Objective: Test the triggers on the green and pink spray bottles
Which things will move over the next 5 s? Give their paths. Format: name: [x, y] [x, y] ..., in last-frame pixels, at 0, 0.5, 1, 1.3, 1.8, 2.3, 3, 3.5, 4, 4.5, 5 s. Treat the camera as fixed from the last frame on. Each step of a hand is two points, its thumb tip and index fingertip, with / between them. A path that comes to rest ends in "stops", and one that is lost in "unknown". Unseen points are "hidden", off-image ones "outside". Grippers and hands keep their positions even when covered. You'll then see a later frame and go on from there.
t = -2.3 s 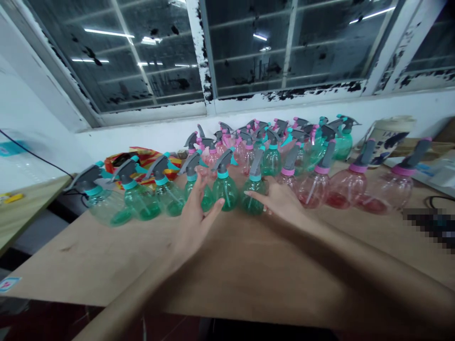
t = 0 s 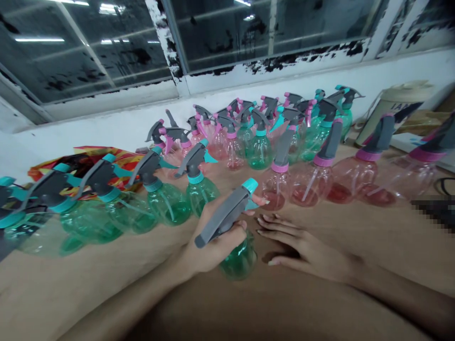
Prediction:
left hand: [246, 223]/[263, 205] [251, 227]/[252, 223] [251, 221]/[252, 224] [247, 221]/[258, 209] [247, 222]/[253, 220] [248, 222]/[252, 223] [245, 221]/[263, 203] [244, 223]/[253, 217] [246, 222]/[260, 211] [249, 221]/[260, 210] [249, 218]/[255, 213]

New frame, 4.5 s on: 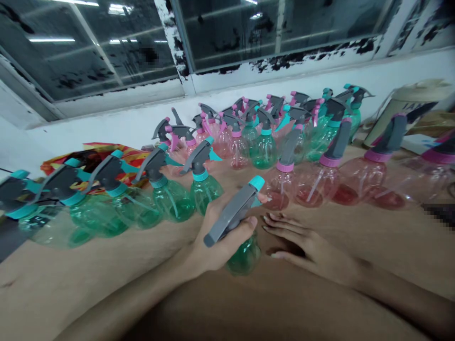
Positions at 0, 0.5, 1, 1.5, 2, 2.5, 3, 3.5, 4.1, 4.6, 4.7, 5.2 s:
green spray bottle: [239, 234] [239, 233] [239, 233] [239, 235] [239, 234] [236, 235] [241, 212] [245, 194] [239, 179] stops
pink spray bottle: [282, 177] [282, 177] [282, 177] [282, 177] [282, 177] [282, 177] [282, 177] [282, 177] [282, 177] [282, 178] [282, 182] [271, 251]
left hand: [253, 218]/[265, 208] [254, 216]/[259, 211] [250, 218]/[263, 206] [248, 220]/[262, 212] [258, 217]/[263, 197] [249, 244]/[239, 208] unknown

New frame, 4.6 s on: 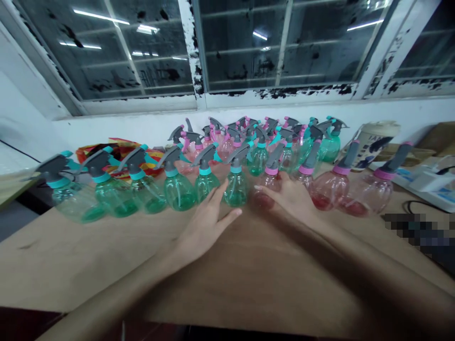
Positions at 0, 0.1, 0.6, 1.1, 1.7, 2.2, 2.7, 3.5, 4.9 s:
pink spray bottle: [269, 181] [269, 184] [253, 229] [226, 238] [237, 224] [238, 219] [236, 217] [236, 216] [234, 214]
left hand: [238, 209]/[229, 181] [237, 222]/[235, 196] [246, 247]/[232, 201] [238, 219]/[243, 207] [247, 215]/[246, 211] [250, 208]/[255, 204] [245, 210]/[250, 209] [243, 212]/[244, 211] [245, 205]/[250, 200]
right hand: [258, 187]/[277, 174] [258, 191]/[277, 178] [238, 249]/[262, 227] [207, 278]/[227, 220] [265, 236]/[262, 217] [263, 238]/[260, 218] stops

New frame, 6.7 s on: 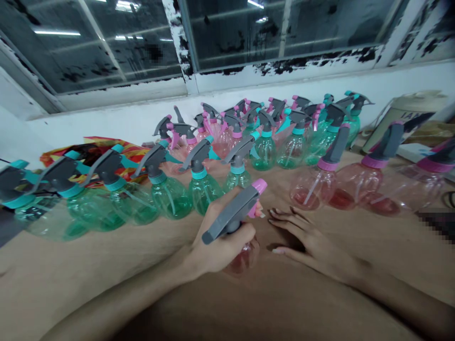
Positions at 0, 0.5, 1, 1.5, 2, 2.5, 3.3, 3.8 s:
pink spray bottle: [237, 235] [238, 234] [238, 233] [236, 236] [240, 235] [245, 235] [283, 189] [276, 177]
right hand: [279, 250]/[269, 221] [278, 250]/[269, 221] [278, 250]/[271, 217] [278, 250]/[270, 217] [276, 261]/[269, 223] [224, 266]/[234, 225] [268, 202]/[286, 186] [260, 190]/[281, 169]

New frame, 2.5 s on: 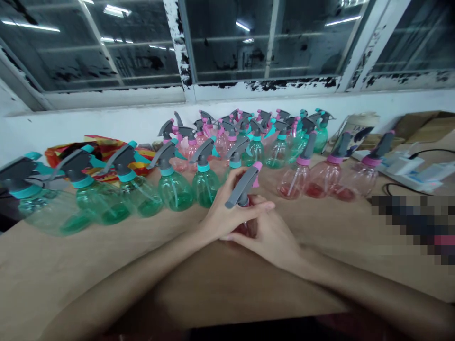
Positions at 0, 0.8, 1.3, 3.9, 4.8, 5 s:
pink spray bottle: [245, 209] [271, 180] [265, 171] stops
pink spray bottle: [299, 171] [299, 171] [299, 171] [241, 211] stops
left hand: [270, 206]/[254, 170] [259, 226]/[262, 214] [259, 225]/[263, 217] [251, 196]/[248, 199] [254, 194]/[252, 193] [255, 195]/[253, 190]
right hand: [228, 236]/[235, 206] [260, 190]/[274, 178] [253, 181]/[269, 165] [270, 226]/[263, 216] [273, 227]/[265, 213] [273, 230]/[266, 212]

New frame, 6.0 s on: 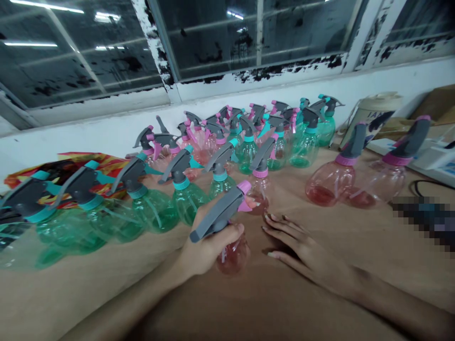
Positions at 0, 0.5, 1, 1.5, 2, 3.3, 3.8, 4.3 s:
left hand: [238, 224]/[236, 226] [244, 223]/[246, 211] [244, 222]/[241, 222] [241, 227]/[234, 232] [243, 227]/[236, 231] [243, 222]/[240, 227] [248, 218]/[243, 221] [253, 224]/[254, 209]

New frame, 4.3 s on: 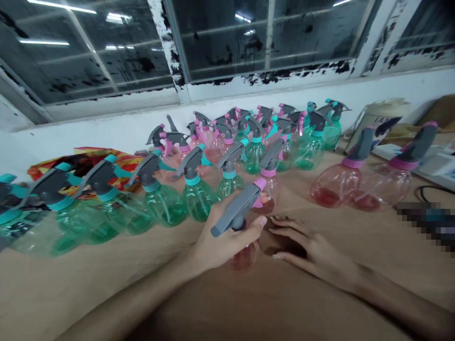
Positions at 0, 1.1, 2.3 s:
pink spray bottle: [240, 232] [319, 205] [307, 172]
left hand: [263, 217]/[263, 205] [304, 247]/[291, 207] [279, 248]/[279, 229]
right hand: [279, 255]/[268, 230] [306, 218]/[317, 199] [351, 190]/[347, 182]

